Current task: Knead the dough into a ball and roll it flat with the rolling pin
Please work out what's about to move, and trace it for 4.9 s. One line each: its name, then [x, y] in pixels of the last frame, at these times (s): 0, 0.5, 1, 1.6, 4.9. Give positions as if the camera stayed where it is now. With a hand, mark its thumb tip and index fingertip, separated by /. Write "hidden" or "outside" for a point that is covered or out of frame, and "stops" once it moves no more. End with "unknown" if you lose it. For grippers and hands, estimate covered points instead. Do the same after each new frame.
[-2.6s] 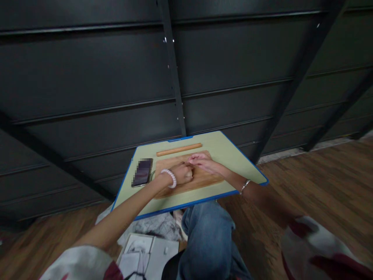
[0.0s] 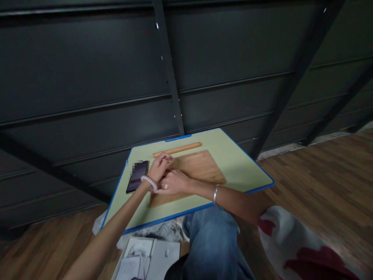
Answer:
pale dough ball: hidden hidden [173, 165] [190, 175] hidden
left hand: [168, 158]/[172, 161] [172, 162]/[177, 169] [168, 158]/[169, 153] [175, 160]/[180, 158] [171, 152]/[177, 149]

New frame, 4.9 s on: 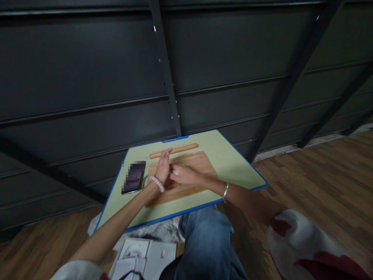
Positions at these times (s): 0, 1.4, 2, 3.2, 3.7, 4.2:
pale dough ball: hidden [175, 167] [174, 174] [173, 172] [179, 170] [175, 180]
left hand: [167, 153]/[173, 150] [173, 153]/[177, 156] [160, 166]/[166, 165] [159, 167]/[163, 167] [163, 168]/[168, 170] [160, 169]/[165, 168]
right hand: [168, 174]/[165, 174] [171, 154]/[169, 159] [170, 167]/[167, 170] [163, 156]/[167, 167] [177, 161]/[180, 160] [166, 187]/[169, 181]

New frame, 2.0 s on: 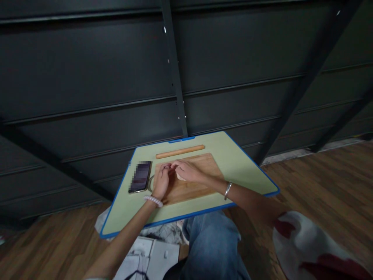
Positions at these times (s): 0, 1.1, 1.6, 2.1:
right hand: [177, 168]/[173, 171] [170, 156]/[174, 168] [184, 162]/[187, 162] [173, 189]/[175, 182]

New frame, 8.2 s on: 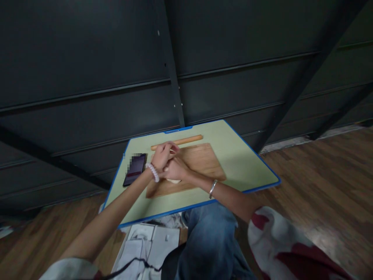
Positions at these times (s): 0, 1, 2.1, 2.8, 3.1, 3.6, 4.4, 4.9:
pale dough ball: [174, 179] hidden [181, 156] [196, 154] [189, 156] [176, 161] [193, 173] [194, 160]
left hand: [172, 144]/[177, 149] [157, 153]/[168, 153] [188, 142]/[188, 139] [200, 156]/[198, 156] [198, 150]/[196, 153] [167, 157]/[168, 156] [202, 174]/[197, 172] [199, 157]/[196, 161]
right hand: [156, 174]/[164, 172] [157, 161]/[161, 161] [185, 146]/[180, 146] [205, 146]/[203, 144] [205, 145]/[203, 144] [203, 147]/[201, 147] [201, 148]/[198, 150] [201, 149]/[198, 149]

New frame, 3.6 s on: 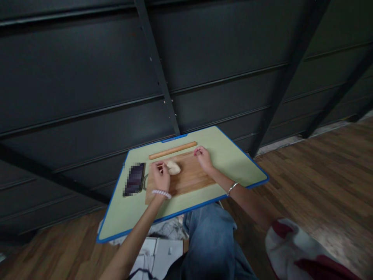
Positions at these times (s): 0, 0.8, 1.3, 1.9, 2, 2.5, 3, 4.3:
pale dough ball: [173, 167] [190, 178] [190, 165] [177, 173] [178, 172] [186, 176] [188, 168] [185, 172]
left hand: [164, 164]/[165, 163] [198, 178]/[193, 177] [194, 162]/[192, 166] [172, 165]/[174, 163] [175, 165]/[181, 164] [192, 175]/[188, 176] [191, 167]/[190, 169] [193, 174]/[191, 169]

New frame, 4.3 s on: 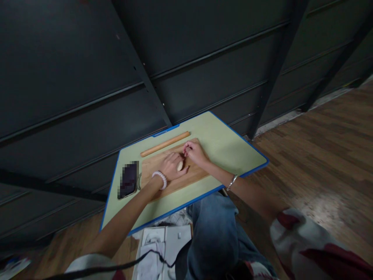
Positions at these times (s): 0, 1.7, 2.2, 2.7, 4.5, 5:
pale dough ball: [180, 166] [176, 155] [174, 160] [176, 161] hidden [156, 164]
left hand: [189, 167]/[186, 162] [176, 145]/[175, 142] [161, 147]/[173, 143] [166, 148]/[174, 148] unknown
right hand: [187, 149]/[185, 150] [169, 162]/[169, 150] [170, 171]/[167, 148] [174, 161]/[169, 156] [145, 170]/[151, 171] [150, 169]/[149, 165]

